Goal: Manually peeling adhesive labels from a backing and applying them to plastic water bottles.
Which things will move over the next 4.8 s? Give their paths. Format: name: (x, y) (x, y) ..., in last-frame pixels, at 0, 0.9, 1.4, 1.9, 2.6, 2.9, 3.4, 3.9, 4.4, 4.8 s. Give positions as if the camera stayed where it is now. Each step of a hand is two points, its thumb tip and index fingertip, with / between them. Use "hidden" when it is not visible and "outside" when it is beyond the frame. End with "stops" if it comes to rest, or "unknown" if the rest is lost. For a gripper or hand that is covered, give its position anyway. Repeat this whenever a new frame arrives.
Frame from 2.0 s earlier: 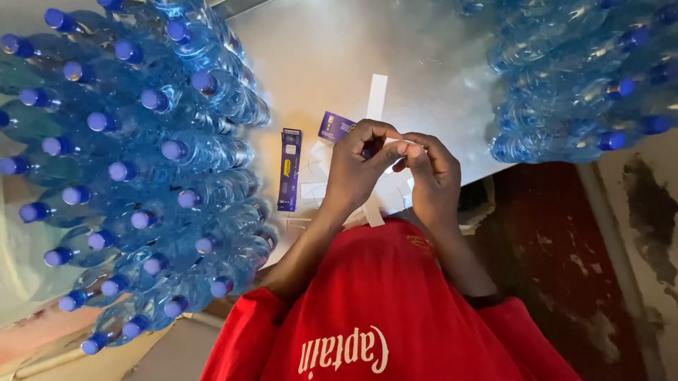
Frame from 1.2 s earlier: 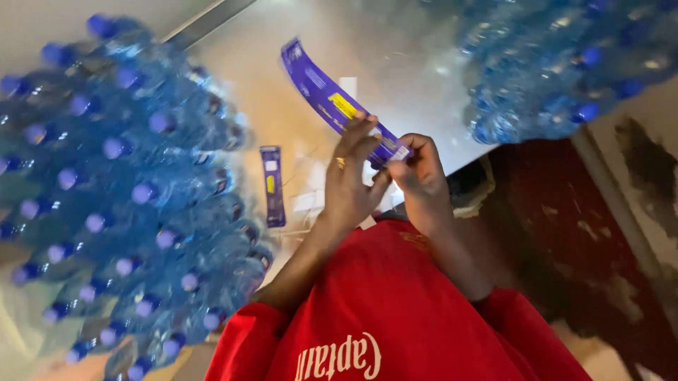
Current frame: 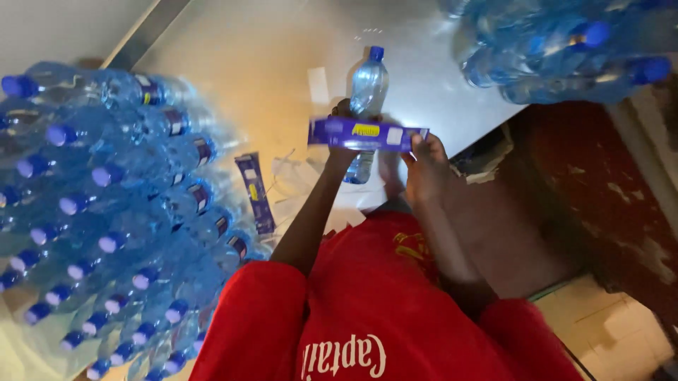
purple bottle label: (367, 134) (360, 160) (362, 158) (353, 157) (354, 154) (361, 166) (359, 207) hidden hidden hidden
clear water bottle with blue cap: (366, 111) (376, 119) (376, 119) (364, 119) (367, 116) (382, 119) (379, 142) (217, 173) (188, 189) (185, 193)
stack of purple labels: (255, 193) (255, 193) (255, 193) (255, 193) (255, 193) (255, 193) (255, 193) (255, 193) (255, 193) (271, 180)
left hand: (380, 123)/(365, 106) (348, 152)/(344, 147) (349, 152)/(345, 149) (344, 142)/(342, 144) (345, 148)/(335, 147) (349, 155)/(336, 149) (346, 194)/(334, 168) (266, 185)/(248, 185) (285, 178)/(275, 174) (280, 186)/(270, 182)
right hand: (415, 135)/(416, 136) (408, 155)/(401, 164) (406, 152)/(402, 162) (385, 148)/(379, 148) (360, 100)/(361, 103) (410, 96)/(367, 88) (423, 114)/(354, 116) (222, 198)/(221, 145) (207, 202)/(190, 161) (280, 153)/(277, 148)

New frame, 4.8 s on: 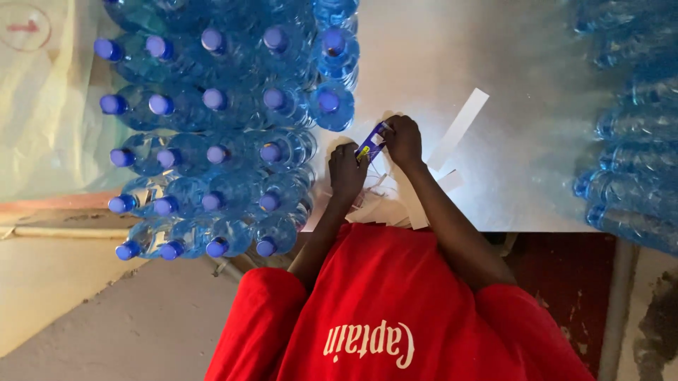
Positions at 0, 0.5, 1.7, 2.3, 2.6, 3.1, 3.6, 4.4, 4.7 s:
stack of purple labels: (370, 146) (414, 111) (416, 100) stops
purple bottle label: hidden hidden (455, 175) (469, 197) (510, 208) (501, 220) (509, 248) (473, 164) (562, 101)
white backing strip: hidden hidden hidden hidden (431, 213) (465, 193) (451, 218) (462, 212) (444, 221)
left hand: (366, 156)/(358, 147) (391, 120)/(388, 105) (482, 153)/(468, 143) (483, 197)/(474, 176) (438, 153)/(432, 157) (459, 174)/(451, 174) (468, 227)/(462, 192) (476, 155)/(472, 155) (503, 169)/(496, 142)
right hand: (382, 130)/(383, 124) (451, 97)/(445, 93) (483, 159)/(473, 166) (492, 196)/(486, 199) (547, 226)/(549, 240) (512, 244)/(518, 251) (532, 260)/(537, 262) (510, 223)/(503, 220) (452, 233)/(457, 220)

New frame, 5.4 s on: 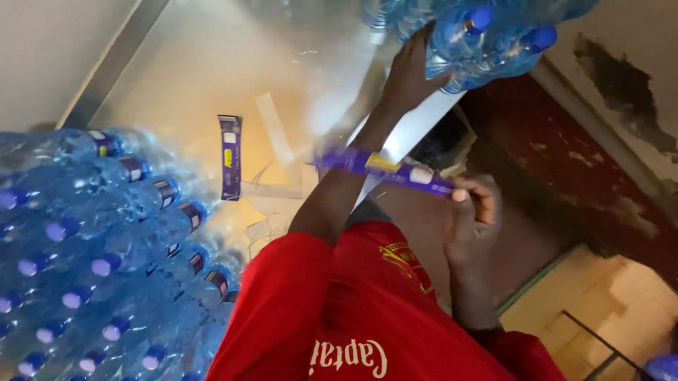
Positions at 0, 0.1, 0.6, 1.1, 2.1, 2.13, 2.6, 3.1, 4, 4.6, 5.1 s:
purple bottle label: (387, 169) (374, 185) (325, 154) (333, 179) (343, 179) (343, 179) (339, 177) (328, 179) (337, 178) (339, 231) (282, 261)
clear water bottle with blue cap: (458, 44) (457, 44) (329, 132) (348, 142) (348, 142) (348, 142) (348, 142) (327, 142) (353, 128) (354, 160) (274, 199)
left hand: (454, 73)/(433, 19) (455, 68)/(435, 23) (348, 140)/(327, 133) (320, 167)/(319, 166) (330, 172)/(326, 173) (331, 171)/(327, 172) (326, 165)/(325, 168) (314, 174)/(315, 174) (324, 171)/(314, 162) (305, 203)/(315, 198) (256, 253)/(261, 237)
right hand: (462, 192)/(459, 186) (458, 189)/(450, 184) (372, 145)/(375, 141) (372, 174)/(373, 179) (383, 174)/(381, 180) (383, 174)/(381, 180) (369, 171)/(368, 176) (349, 157)/(342, 165) (380, 102)/(346, 96) (406, 120)/(319, 125) (269, 205)/(261, 171)

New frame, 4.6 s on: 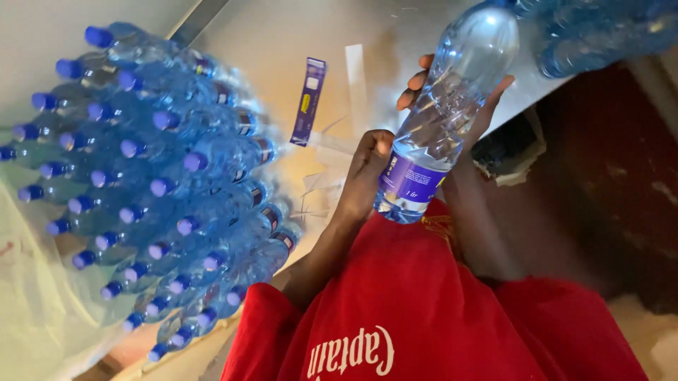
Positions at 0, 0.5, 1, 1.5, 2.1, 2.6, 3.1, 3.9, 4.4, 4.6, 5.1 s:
stack of purple labels: (307, 102) (307, 102) (307, 102) (316, 100) (292, 108) (304, 105) stops
purple bottle label: (411, 180) (338, 207) hidden hidden hidden hidden hidden hidden hidden hidden hidden
clear water bottle with blue cap: (445, 111) (343, 146) (265, 181) (252, 191) stops
purple bottle label: hidden hidden hidden hidden (320, 96) (332, 170) (343, 164) (459, 121) (324, 153) (325, 153) (292, 185)
left hand: (387, 143)/(392, 145) (314, 196)/(319, 183) (348, 189)/(328, 179) (344, 183)/(323, 167) (315, 149)/(296, 130) (320, 143)/(310, 123) (372, 175)/(347, 140) (355, 178)/(344, 164) (386, 176)/(381, 162) (388, 181)/(376, 169) (311, 170)/(305, 169)
right hand: (512, 78)/(423, 64) (347, 142)/(341, 113) (266, 199)/(264, 162) (327, 78)/(322, 63) (340, 69)/(333, 61) (341, 120)/(330, 101) (355, 167)/(351, 164) (501, 123)/(499, 123) (393, 190)/(384, 158) (381, 189)/(377, 167) (379, 176)/(380, 154)

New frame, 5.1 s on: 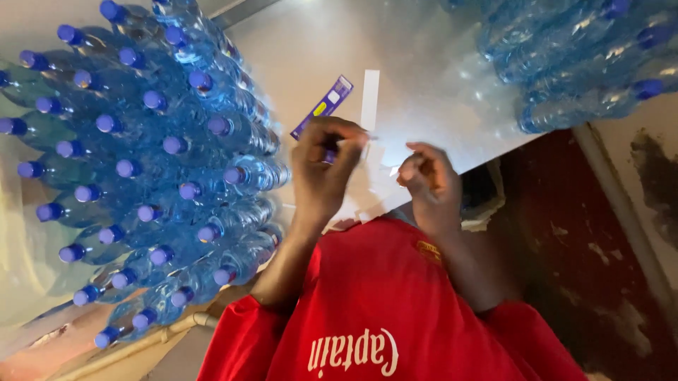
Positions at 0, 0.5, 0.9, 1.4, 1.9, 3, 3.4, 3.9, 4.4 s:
purple bottle label: (339, 150) (345, 154) (351, 155) (307, 104) (386, 150) (584, 126) (438, 126) (467, 126) (501, 179)
white backing strip: hidden hidden (360, 198) (355, 188) (400, 149) (387, 208) (410, 198) (444, 181) hidden
left hand: (363, 137)/(354, 138) (370, 144)/(359, 141) (329, 126)/(324, 126) (360, 130)/(318, 86) (397, 150)/(383, 134) (343, 205)/(337, 208) (441, 136)/(443, 125) (469, 128)/(465, 117) (529, 33)/outside
right hand: (405, 166)/(407, 149) (395, 169)/(406, 145) (393, 179)/(393, 179) (373, 180)/(376, 149) (400, 147)/(406, 141) (656, 152)/(624, 151) (447, 197)/(453, 172) (500, 160)/(512, 153) (561, 194)/(570, 189)

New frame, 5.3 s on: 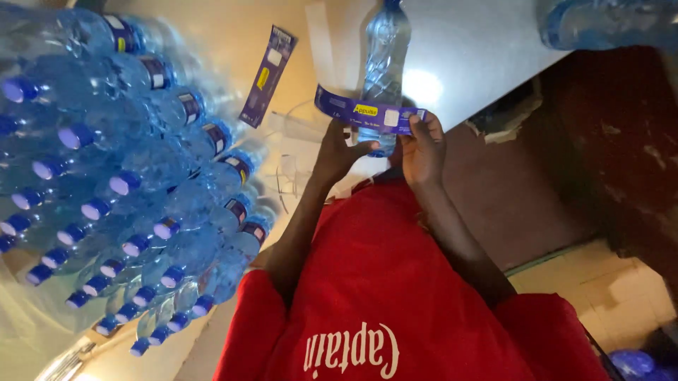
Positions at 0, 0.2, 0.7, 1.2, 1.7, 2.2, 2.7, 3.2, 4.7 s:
purple bottle label: (368, 113) (369, 130) (368, 128) (371, 125) (365, 122) (360, 129) (360, 124) (366, 198) hidden
clear water bottle with blue cap: (382, 76) (383, 77) (383, 77) (383, 77) (377, 82) (366, 84) (376, 77) (389, 129) (256, 221)
left hand: (387, 142)/(362, 119) (358, 118)/(352, 125) (363, 119)/(353, 115) (362, 118)/(356, 117) (353, 110)/(353, 114) (345, 122)/(346, 124) (341, 112)/(335, 111) (333, 160)/(339, 159) (350, 200)/(312, 175)
right hand: (415, 114)/(417, 114) (421, 124)/(418, 128) (420, 119)/(415, 129) (421, 115)/(417, 126) (398, 109)/(394, 115) (374, 140)/(375, 108) (381, 56)/(376, 49) (459, 84)/(354, 78) (289, 186)/(274, 150)

